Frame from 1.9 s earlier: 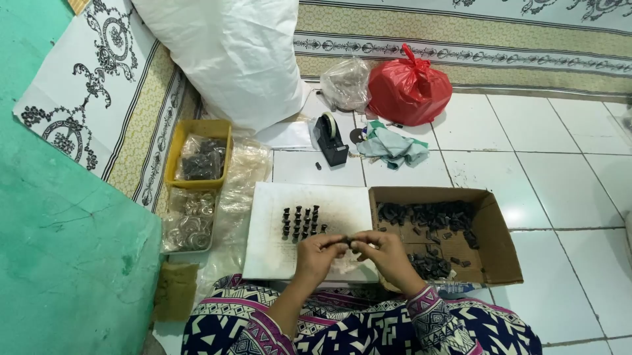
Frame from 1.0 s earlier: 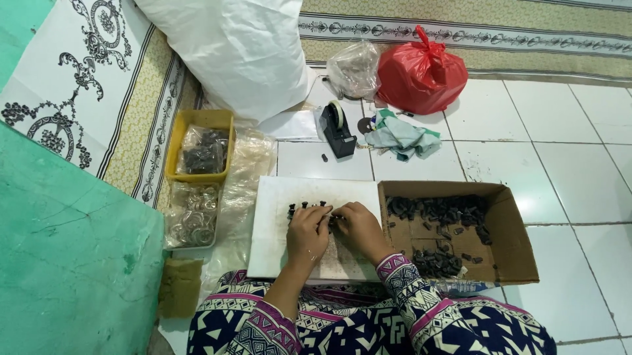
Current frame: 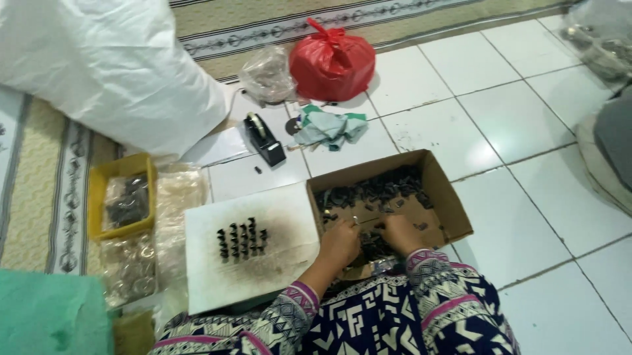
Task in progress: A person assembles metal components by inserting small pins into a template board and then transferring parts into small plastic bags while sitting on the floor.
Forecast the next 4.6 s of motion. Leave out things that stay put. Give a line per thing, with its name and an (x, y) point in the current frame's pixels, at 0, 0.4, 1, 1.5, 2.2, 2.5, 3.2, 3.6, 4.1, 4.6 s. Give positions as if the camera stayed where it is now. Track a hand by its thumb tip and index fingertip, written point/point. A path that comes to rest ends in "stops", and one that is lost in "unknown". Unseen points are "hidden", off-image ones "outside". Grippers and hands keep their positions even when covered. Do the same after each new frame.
small black metal part: hidden hidden (357, 216) (315, 252) (292, 246) (295, 252) (279, 229) (264, 216) (262, 220) (262, 223)
left hand: (354, 233)/(357, 233) (357, 240)/(355, 243) (353, 227)/(354, 211) (309, 263)/(309, 259) (280, 260)/(283, 251) (282, 264)/(283, 255) (259, 239)/(259, 232) (241, 222)/(244, 209) (238, 224)/(241, 211) (301, 237)/(300, 227)
right hand: (379, 231)/(380, 228) (376, 235)/(380, 231) (363, 223)/(361, 215) (321, 257)/(317, 255) (288, 253)/(287, 253) (288, 259)/(288, 259) (276, 233)/(275, 228) (264, 220)/(262, 216) (264, 225)/(261, 219) (347, 218)/(342, 210)

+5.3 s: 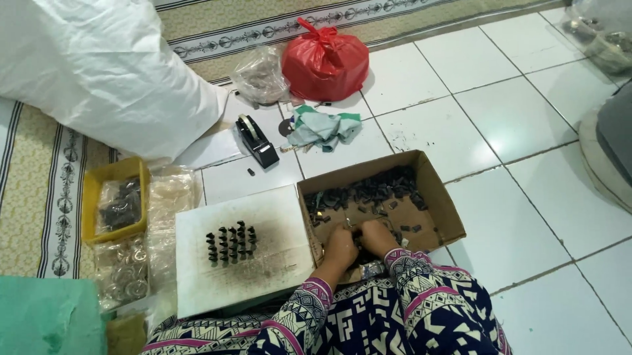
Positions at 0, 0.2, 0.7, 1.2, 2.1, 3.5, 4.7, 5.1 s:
small black metal part: hidden (357, 233) (318, 242) (284, 260) (281, 262) (258, 220) stops
left hand: (351, 242)/(347, 235) (352, 238)/(350, 235) (319, 253)/(315, 245) (270, 276)/(274, 266) (267, 271)/(274, 266) (228, 227)/(230, 222) (293, 270)/(296, 260) (345, 273)/(344, 253)
right hand: (361, 236)/(362, 234) (361, 238)/(367, 235) (325, 250)/(322, 243) (283, 268)/(281, 264) (276, 267)/(276, 267) (254, 221)/(251, 216) (323, 233)/(324, 225) (378, 246)/(376, 238)

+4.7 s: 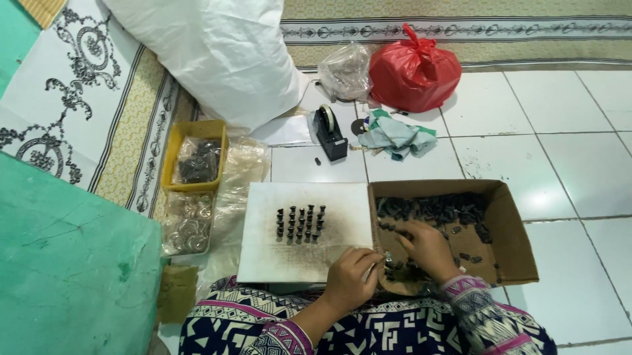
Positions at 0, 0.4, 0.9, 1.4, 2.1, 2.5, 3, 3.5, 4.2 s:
small black metal part: hidden hidden hidden (433, 245) (357, 272) (346, 268) (335, 258) (336, 261) (330, 241)
left hand: (376, 267)/(382, 258) (413, 284)/(416, 264) (416, 265)/(414, 258) (431, 256)/(422, 245) (355, 275)/(353, 268) (346, 271)/(346, 263) (337, 261)/(338, 254) (339, 264)/(341, 259) (321, 252)/(322, 234)
right hand: (399, 238)/(401, 231) (440, 266)/(438, 258) (443, 259)/(445, 254) (429, 250)/(428, 245) (359, 268)/(357, 265) (351, 263)/(347, 264) (355, 250)/(354, 249) (345, 258)/(345, 258) (339, 243)/(339, 237)

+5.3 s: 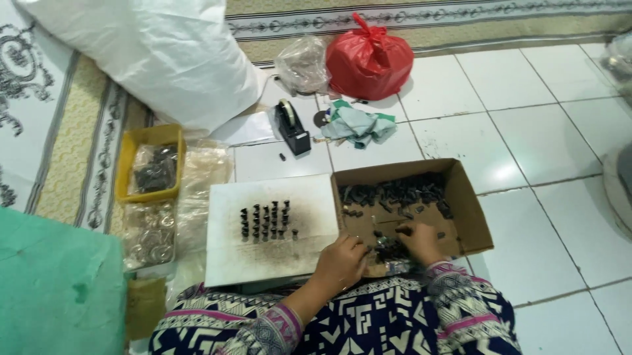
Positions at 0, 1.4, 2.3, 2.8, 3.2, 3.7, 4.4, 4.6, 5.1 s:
small black metal part: hidden (320, 238) (303, 231) (290, 217) (296, 219) (292, 224) stops
left hand: (364, 258)/(366, 249) (317, 245)/(318, 237) (299, 238)/(299, 231) (286, 226)/(284, 217) (282, 223)/(282, 209) (281, 221)/(283, 213) (345, 245)/(350, 241) (373, 253)/(377, 246) (374, 251)/(375, 247)
right hand: (401, 236)/(399, 230) (327, 243)/(323, 239) (304, 232)/(303, 232) (289, 220)/(287, 213) (297, 219)/(297, 213) (298, 227)/(295, 221) (391, 237)/(393, 231) (389, 245)/(394, 241) (384, 247)/(387, 243)

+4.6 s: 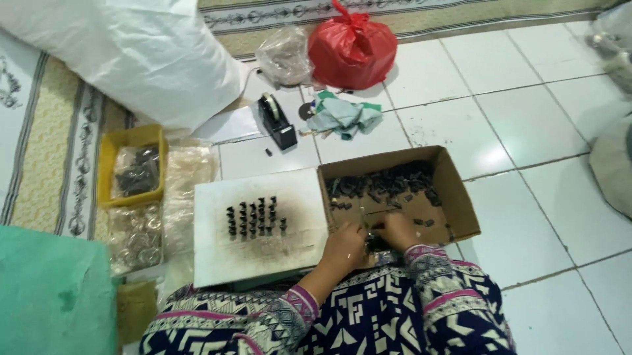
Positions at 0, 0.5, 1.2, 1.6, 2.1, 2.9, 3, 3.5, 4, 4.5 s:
small black metal part: hidden hidden (308, 234) (296, 231) (278, 219) (279, 204) stops
left hand: (358, 242)/(362, 235) (361, 240)/(361, 235) (303, 239)/(306, 235) (288, 239)/(287, 232) (267, 226)/(268, 221) (262, 210)/(265, 201) (262, 211)/(266, 202) (254, 211)/(260, 197) (253, 210)/(260, 199) (340, 235)/(346, 229)
right hand: (376, 233)/(381, 228) (370, 235)/(374, 230) (323, 225)/(322, 220) (294, 231)/(294, 227) (273, 223)/(271, 221) (280, 206)/(279, 201) (279, 207)/(281, 202) (277, 205)/(277, 203) (282, 207)/(278, 201) (388, 227)/(388, 221)

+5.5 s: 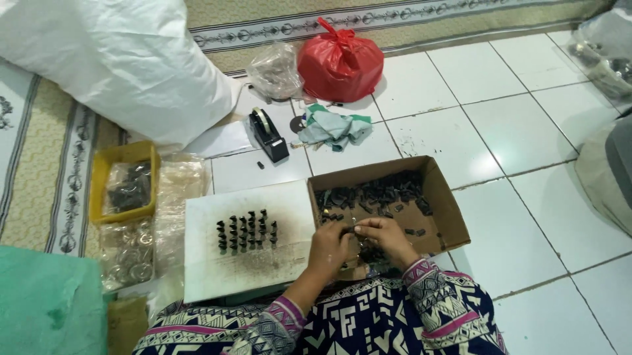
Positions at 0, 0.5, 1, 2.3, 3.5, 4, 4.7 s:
small black metal part: (352, 229) (298, 235) (278, 236) (272, 216) stops
small black metal part: hidden hidden hidden hidden hidden (356, 232) (278, 240)
left hand: (347, 234)/(346, 230) (287, 247)/(287, 240) (263, 243)/(266, 238) (247, 222)/(253, 214) (347, 253)/(348, 254) (354, 240)/(347, 233) (276, 247)/(276, 240)
right hand: (358, 231)/(357, 227) (297, 237)/(297, 233) (274, 239)/(274, 237) (275, 215)/(268, 212) (357, 246)/(362, 251) (358, 235)/(358, 235) (293, 235)/(292, 231)

